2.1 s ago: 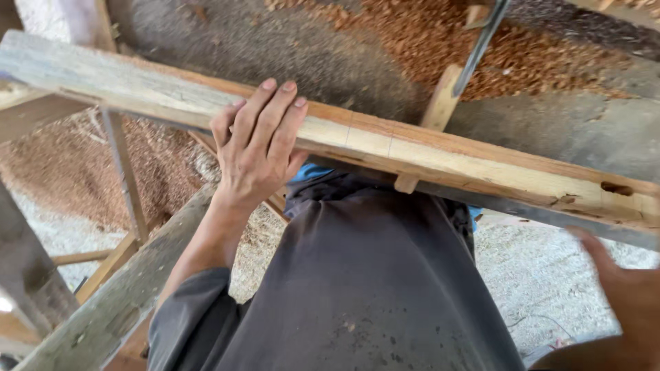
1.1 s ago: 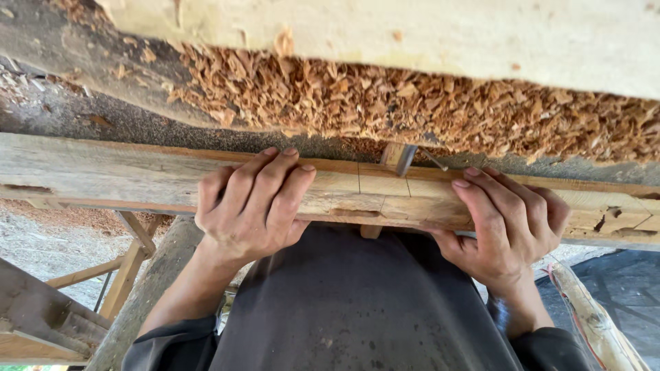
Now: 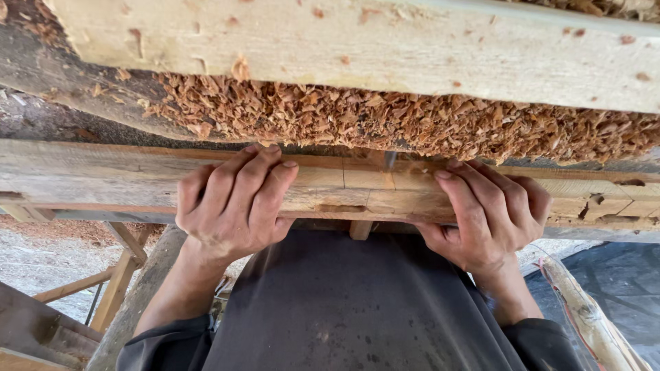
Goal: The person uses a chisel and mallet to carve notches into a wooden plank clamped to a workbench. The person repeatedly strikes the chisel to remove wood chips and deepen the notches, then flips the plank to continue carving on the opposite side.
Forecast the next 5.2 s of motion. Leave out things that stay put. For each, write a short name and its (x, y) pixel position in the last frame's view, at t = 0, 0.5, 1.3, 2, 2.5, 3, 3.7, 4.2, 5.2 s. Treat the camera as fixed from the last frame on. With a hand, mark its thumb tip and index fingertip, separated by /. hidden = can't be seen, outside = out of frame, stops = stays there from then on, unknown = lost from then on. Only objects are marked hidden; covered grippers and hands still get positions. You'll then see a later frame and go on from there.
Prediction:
pale weathered plank with slots: (332, 188) (333, 180) (334, 197) (331, 197) (325, 189) (334, 194) (335, 190) (337, 180) (339, 212)
left hand: (274, 179)/(285, 158) (273, 186)/(277, 162) (282, 197)/(294, 175) (280, 188)/(291, 170) (285, 183)/(294, 163) (281, 190)/(295, 174) (283, 184)/(297, 168) (293, 178)/(301, 152) (297, 197)/(303, 177)
right hand: (405, 209)/(445, 179) (412, 205)/(455, 171) (416, 217)/(449, 188) (419, 219)/(453, 184) (409, 214)/(449, 175) (418, 214)/(454, 186) (422, 210)/(458, 180) (423, 204)/(468, 159) (434, 228)/(466, 190)

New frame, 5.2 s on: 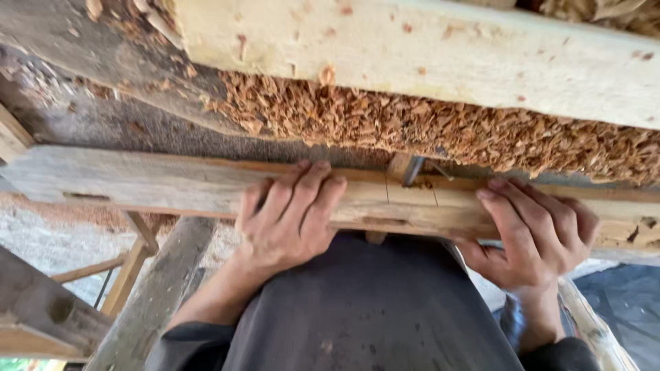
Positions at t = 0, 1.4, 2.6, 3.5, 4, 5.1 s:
pale weathered plank with slots: (361, 201) (363, 175) (372, 191) (370, 166) (355, 192) (365, 155)
left hand: (323, 182)/(331, 162) (332, 146)/(343, 128) (334, 176)/(342, 157) (332, 169)/(342, 146) (342, 212)/(338, 175) (308, 153)/(314, 127)
right hand: (453, 224)/(488, 188) (461, 199)/(505, 164) (471, 213)/(501, 186) (469, 207)/(511, 170) (437, 216)/(481, 167) (460, 192)/(499, 158)

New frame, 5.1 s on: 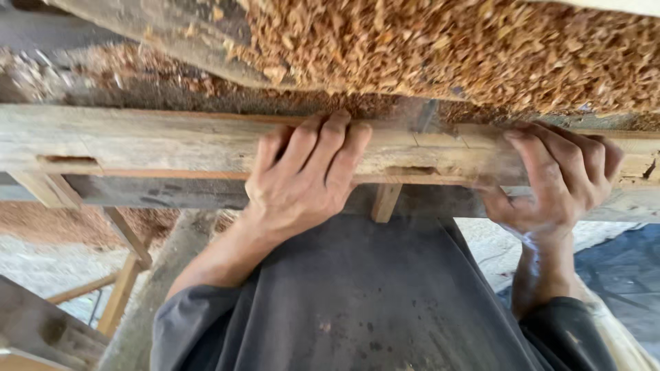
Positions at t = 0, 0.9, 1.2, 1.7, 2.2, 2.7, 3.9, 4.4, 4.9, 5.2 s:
pale weathered plank with slots: (379, 153) (370, 156) (374, 150) (391, 165) (371, 222) (198, 367) (48, 356) stops
smooth tan plank with pencil marks: hidden hidden hidden hidden hidden hidden hidden hidden (32, 264) (84, 347)
left hand: (341, 146)/(349, 119) (339, 163)/(351, 130) (328, 152)/(339, 126) (341, 147)/(363, 117) (328, 215)/(332, 213) (263, 231)/(217, 236) (53, 236)/(51, 234) unknown
right hand: (478, 179)/(513, 143) (457, 177)/(498, 134) (456, 173)/(495, 140) (473, 169)/(510, 130) (445, 211)/(487, 173) (387, 197)/(371, 186) (252, 196)/(226, 175) (412, 153)/(408, 121) (230, 249)/(229, 217) (162, 275)/(182, 261)

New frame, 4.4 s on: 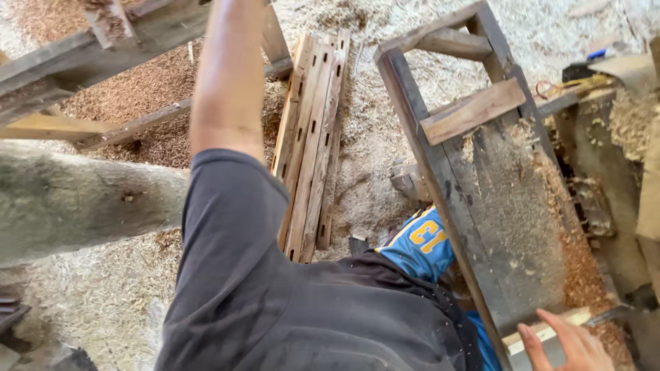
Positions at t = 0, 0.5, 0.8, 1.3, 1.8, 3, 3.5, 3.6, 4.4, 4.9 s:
smooth tan plank with pencil marks: hidden (302, 47) (243, 136) (318, 174) (394, 207) (498, 258) (467, 218) (468, 219) (537, 277) (545, 267)
right hand: (525, 330)/(545, 317) (467, 265)/(467, 245) (433, 223)/(380, 208) (480, 312)/(467, 263) outside outside outside outside outside outside

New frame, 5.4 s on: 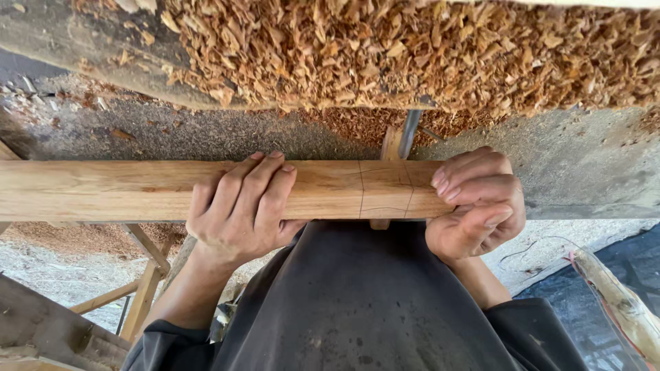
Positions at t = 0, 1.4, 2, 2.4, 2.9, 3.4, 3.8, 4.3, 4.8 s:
smooth tan plank with pencil marks: (175, 191) (159, 171) (155, 191) (160, 201) (161, 176) (163, 170) (162, 166) (171, 205) (174, 174)
left hand: (315, 211)/(283, 164) (285, 187)/(278, 145) (282, 188)/(277, 149) (292, 200)/(288, 165) (292, 191)/(285, 152) (291, 183)/(286, 144) (291, 182)/(286, 141) (301, 195)/(289, 157) (302, 188)/(296, 150)
right hand: (506, 219)/(457, 197) (521, 190)/(473, 178) (527, 175)/(477, 177) (523, 193)/(469, 193) (526, 187)/(474, 186) (528, 184)/(475, 183) (531, 177)/(483, 180) (519, 187)/(472, 187) (527, 184)/(478, 187)

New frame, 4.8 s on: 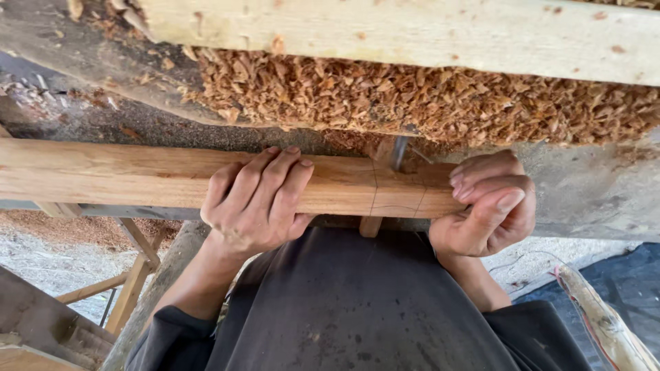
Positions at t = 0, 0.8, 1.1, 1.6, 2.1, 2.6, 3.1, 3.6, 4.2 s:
smooth tan plank with pencil marks: (188, 177) (185, 172) (187, 183) (193, 198) (191, 182) (191, 187) (188, 183) (191, 190) (195, 184)
left hand: (306, 194)/(302, 158) (308, 194)/(299, 152) (309, 184)/(300, 144) (307, 201)/(305, 169) (308, 197)/(304, 161) (307, 193)/(302, 157) (316, 192)/(300, 156) (309, 199)/(307, 166) (313, 194)/(308, 158)
right hand: (516, 200)/(472, 200) (534, 190)/(490, 185) (539, 173)/(496, 175) (520, 207)/(477, 204) (524, 192)/(477, 192) (533, 182)/(488, 182) (522, 181)/(483, 182) (531, 190)/(488, 189) (534, 189)/(491, 190)

